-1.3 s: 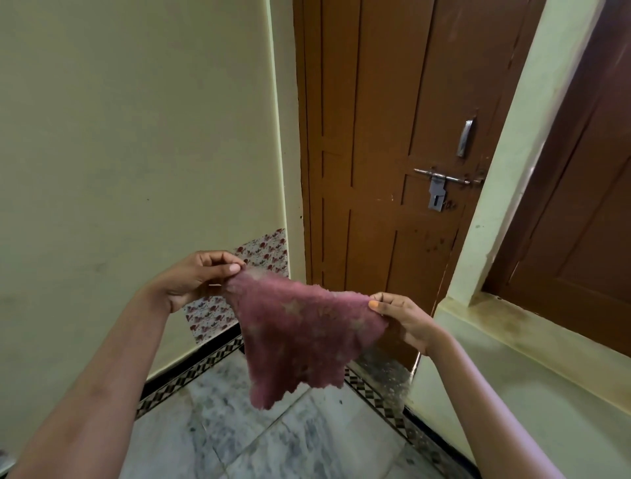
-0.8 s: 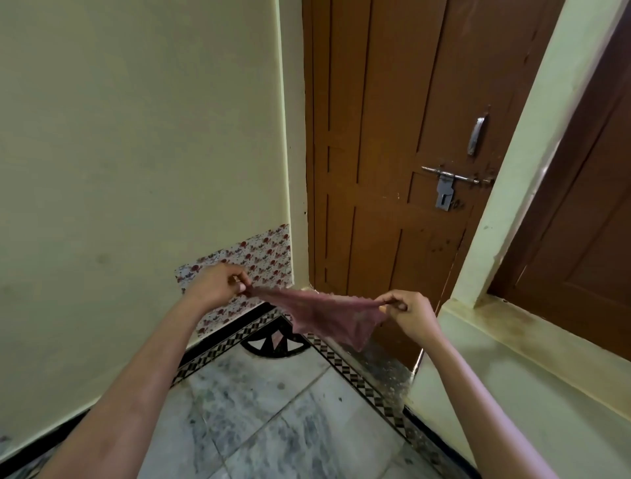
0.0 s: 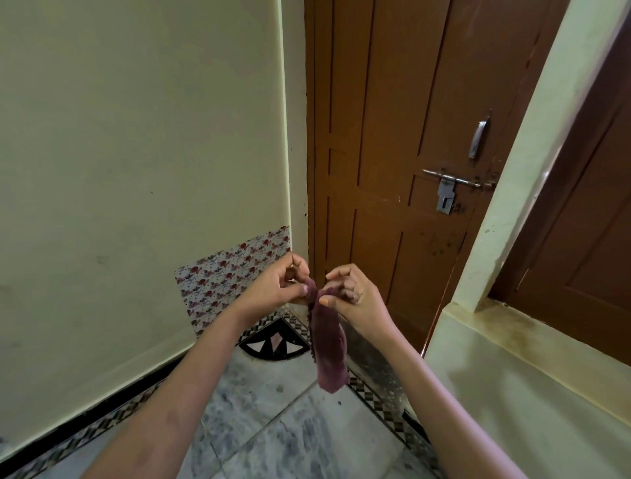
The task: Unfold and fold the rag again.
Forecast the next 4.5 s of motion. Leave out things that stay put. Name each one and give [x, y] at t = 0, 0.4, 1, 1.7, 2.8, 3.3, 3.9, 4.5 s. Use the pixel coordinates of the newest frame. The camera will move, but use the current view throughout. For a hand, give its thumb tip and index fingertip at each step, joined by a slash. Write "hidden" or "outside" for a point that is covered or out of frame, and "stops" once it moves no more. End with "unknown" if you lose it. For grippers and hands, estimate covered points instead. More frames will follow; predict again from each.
pink rag: [328, 338] [315, 354] [341, 361] [327, 326] [298, 334] [259, 310] [316, 369] [301, 327]
left hand: [308, 288]/[308, 278] [309, 294]/[305, 282] [331, 305]/[335, 294] [317, 270]/[324, 273] [254, 255]/[268, 256] [222, 245]/[218, 234] [304, 289]/[313, 287] [299, 294]/[299, 294]
right hand: [322, 300]/[326, 281] [328, 301]/[331, 279] [333, 293]/[346, 269] [335, 310]/[334, 311] [323, 334]/[323, 334] [329, 316]/[318, 313] [298, 300]/[320, 268] [316, 275]/[317, 282]

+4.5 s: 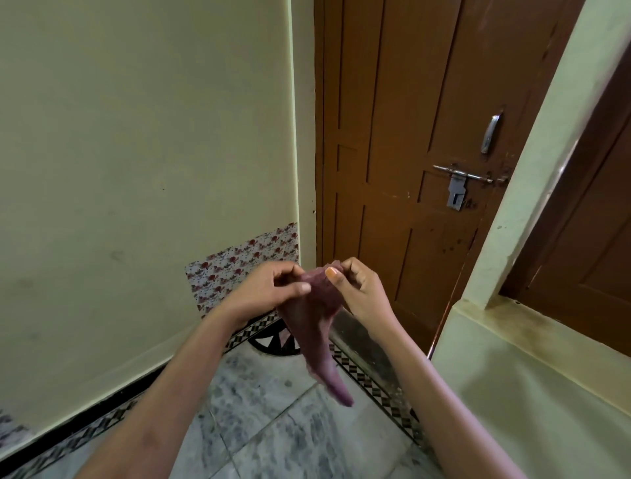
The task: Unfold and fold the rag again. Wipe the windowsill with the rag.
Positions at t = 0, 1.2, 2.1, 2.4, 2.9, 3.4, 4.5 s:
pink rag: [314, 321] [312, 310] [298, 326] [318, 359] [405, 356] [537, 323] [527, 321]
left hand: [312, 288]/[312, 288] [290, 271]/[299, 263] [283, 320]/[289, 321] [304, 343]/[308, 333] [398, 353]/[399, 313] [521, 314]/[527, 287] [523, 325]/[512, 312]
right hand: [328, 269]/[330, 276] [344, 294]/[343, 295] [340, 314]/[315, 339] [337, 355]/[341, 342] [418, 390]/[442, 353] [557, 344]/[560, 326] [536, 332]/[548, 324]

